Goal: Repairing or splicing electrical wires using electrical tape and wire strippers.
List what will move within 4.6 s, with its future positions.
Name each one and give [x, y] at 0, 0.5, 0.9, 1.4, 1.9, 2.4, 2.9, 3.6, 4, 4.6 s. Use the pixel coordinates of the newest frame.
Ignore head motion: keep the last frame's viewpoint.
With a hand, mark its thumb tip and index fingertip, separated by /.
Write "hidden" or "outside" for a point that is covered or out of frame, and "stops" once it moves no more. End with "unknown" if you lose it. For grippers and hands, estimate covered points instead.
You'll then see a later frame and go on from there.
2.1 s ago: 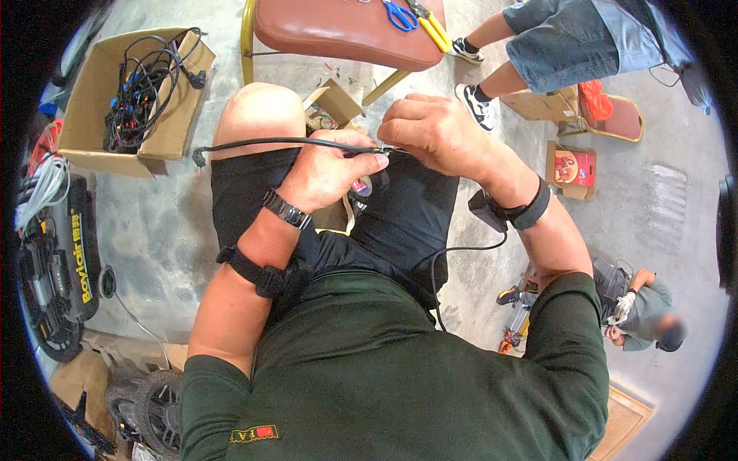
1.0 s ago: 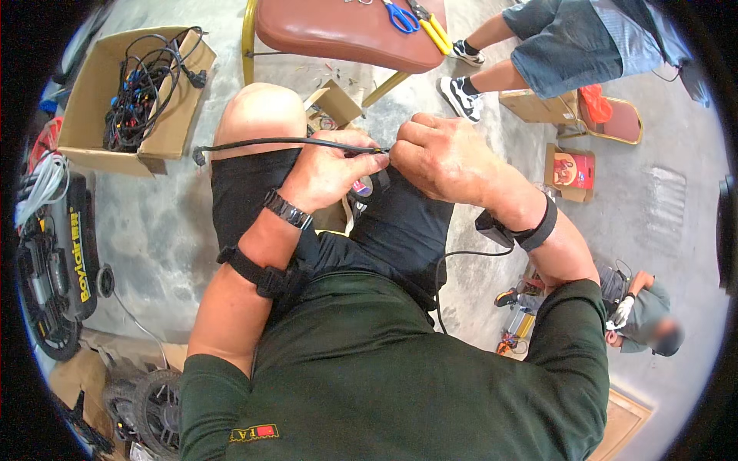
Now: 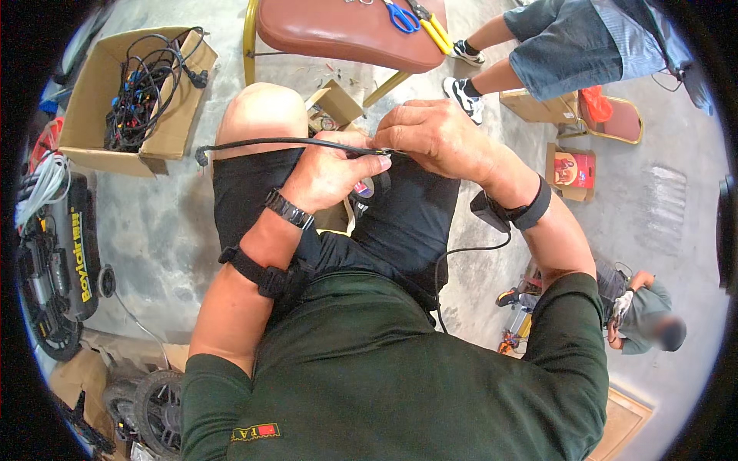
right hand: [403, 149]/[379, 142] [397, 153]/[381, 142] [403, 163]/[398, 152] [413, 157]/[396, 145] [390, 162]/[398, 149] [400, 152]/[381, 143] [393, 146]/[395, 136] [409, 158]/[412, 147] [398, 161]/[400, 152] [391, 164]/[387, 151]

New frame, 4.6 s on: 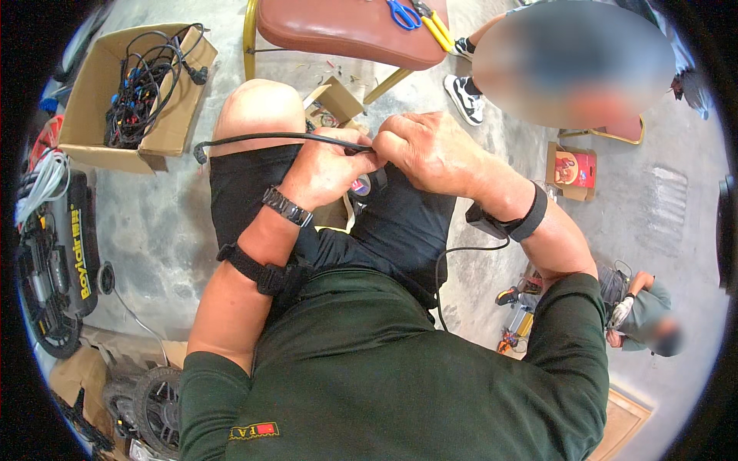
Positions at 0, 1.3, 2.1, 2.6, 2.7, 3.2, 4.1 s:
left hand: [380, 161]/[378, 157] [372, 150]/[378, 142] [379, 160]/[377, 148] [377, 164]/[381, 157] [377, 162]/[380, 159] [377, 159]/[382, 162] [382, 162]/[379, 165]
right hand: [389, 160]/[386, 147] [387, 132]/[389, 134] [394, 133]/[395, 139] [392, 133]/[393, 140] [391, 135]/[392, 141] [409, 147]/[395, 137] [395, 142]/[397, 140]

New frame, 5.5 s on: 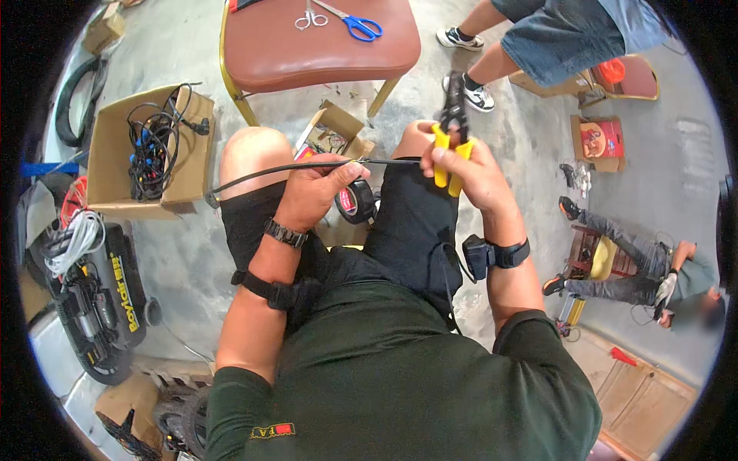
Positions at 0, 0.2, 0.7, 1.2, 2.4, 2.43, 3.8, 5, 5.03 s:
black spliced cable: [341, 164] [348, 161] [346, 162] [347, 162] [348, 161] [348, 161] [347, 162] [356, 158] [356, 158]
yellow-handled wire strippers: [452, 133] [441, 163] [419, 170] [415, 171] [419, 170] [419, 171] [425, 178] [397, 173] [396, 173]
black electrical tape roll: [354, 201] [355, 198] [353, 201] [354, 199] [355, 198] [355, 199] [358, 199] [368, 193] [367, 193]
left hand: [357, 167]/[365, 171] [357, 166]/[364, 171] [357, 167]/[364, 171] [357, 165]/[364, 169] [358, 166]/[364, 169] [358, 166]/[364, 169] [359, 168]/[367, 170] [374, 165]/[377, 150] [374, 166]/[377, 151]
right hand: [437, 152]/[425, 128] [437, 174]/[431, 138] [438, 172]/[421, 141] [441, 172]/[420, 142] [442, 172]/[424, 148] [442, 172]/[424, 148] [450, 195]/[426, 148] [468, 169]/[426, 132] [468, 168]/[426, 131]

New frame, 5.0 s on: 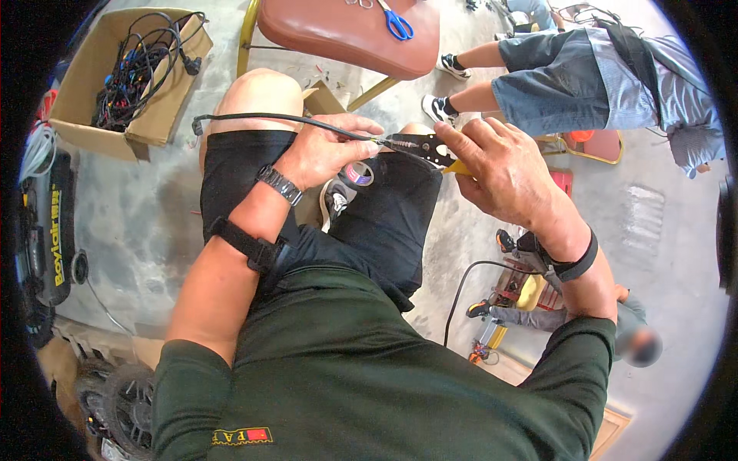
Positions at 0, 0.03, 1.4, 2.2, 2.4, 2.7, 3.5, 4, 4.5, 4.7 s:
yellow-handled wire strippers: [438, 152] [438, 152] [438, 145] [432, 162] [433, 161] [431, 152] [429, 177] [419, 177] [392, 156] [385, 155]
black electrical tape roll: [359, 174] [358, 174] [354, 170] [353, 171] [355, 171] [352, 171] [349, 168] [349, 164] [347, 155] [348, 146]
left hand: [374, 149]/[378, 136] [374, 149]/[378, 136] [373, 149]/[376, 140] [373, 149]/[376, 142] [373, 149]/[376, 141] [371, 150]/[374, 141] [364, 147]/[368, 137] [357, 147]/[358, 140] [343, 135]/[349, 129] [338, 125]/[344, 121]
right hand: [466, 173]/[445, 130] [466, 172]/[445, 130] [469, 169]/[451, 126] [464, 203]/[433, 151] [467, 190]/[434, 142] [463, 177]/[441, 134] [448, 179]/[429, 181] [424, 191]/[411, 176] [401, 168]/[383, 154] [391, 168]/[376, 157]

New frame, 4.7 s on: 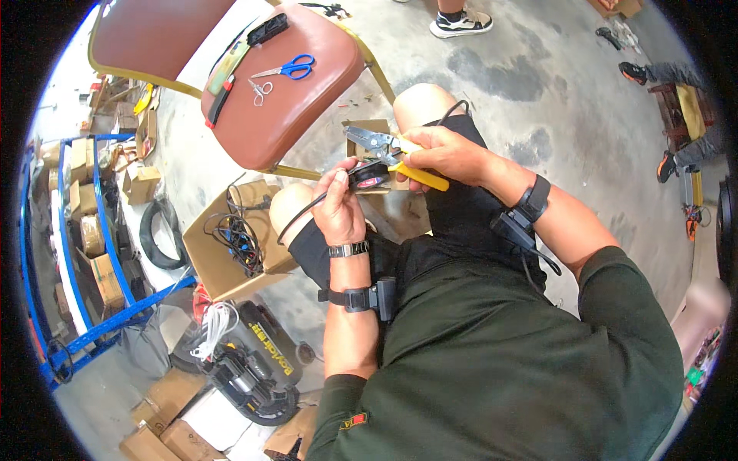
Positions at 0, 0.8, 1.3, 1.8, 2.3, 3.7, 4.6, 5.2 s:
black spliced cable: [363, 167] [356, 182] [353, 185] [352, 188] [352, 186] [357, 182] stops
yellow-handled wire strippers: [394, 153] [395, 150] [398, 169] [400, 196] [393, 211] [378, 202] stops
left hand: [343, 175]/[346, 165] [343, 217]/[337, 205] [344, 192]/[336, 178] [344, 188]/[342, 183] [342, 189]/[342, 186] stops
right hand: [405, 160]/[394, 159] [406, 161]/[394, 161] [413, 179]/[397, 170] [418, 207]/[406, 201] [409, 219]/[401, 213] [395, 213]/[382, 206] [394, 213]/[387, 207] [382, 216]/[378, 219]

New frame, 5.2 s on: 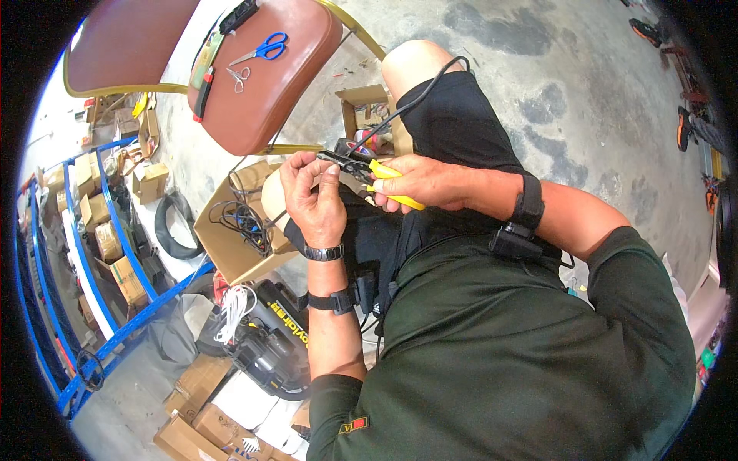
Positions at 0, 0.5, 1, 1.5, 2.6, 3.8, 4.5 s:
black spliced cable: [345, 157] [349, 156] [353, 154] [353, 154] [343, 142] [345, 147] [350, 138]
yellow-handled wire strippers: [369, 174] [370, 173] [377, 201] [378, 203] [405, 171] [392, 128] [381, 103]
left hand: [333, 169]/[330, 166] [324, 169]/[323, 168] [289, 159]/[289, 159] [315, 138]/[315, 131] [325, 151]/[327, 135] [337, 153]/[341, 139] [343, 149]/[348, 141]
right hand: [374, 190]/[373, 194] [375, 193]/[378, 197] [390, 219]/[391, 219] [390, 218]/[394, 220] [422, 188]/[406, 181] [439, 131]/[389, 112] [401, 118]/[376, 94]

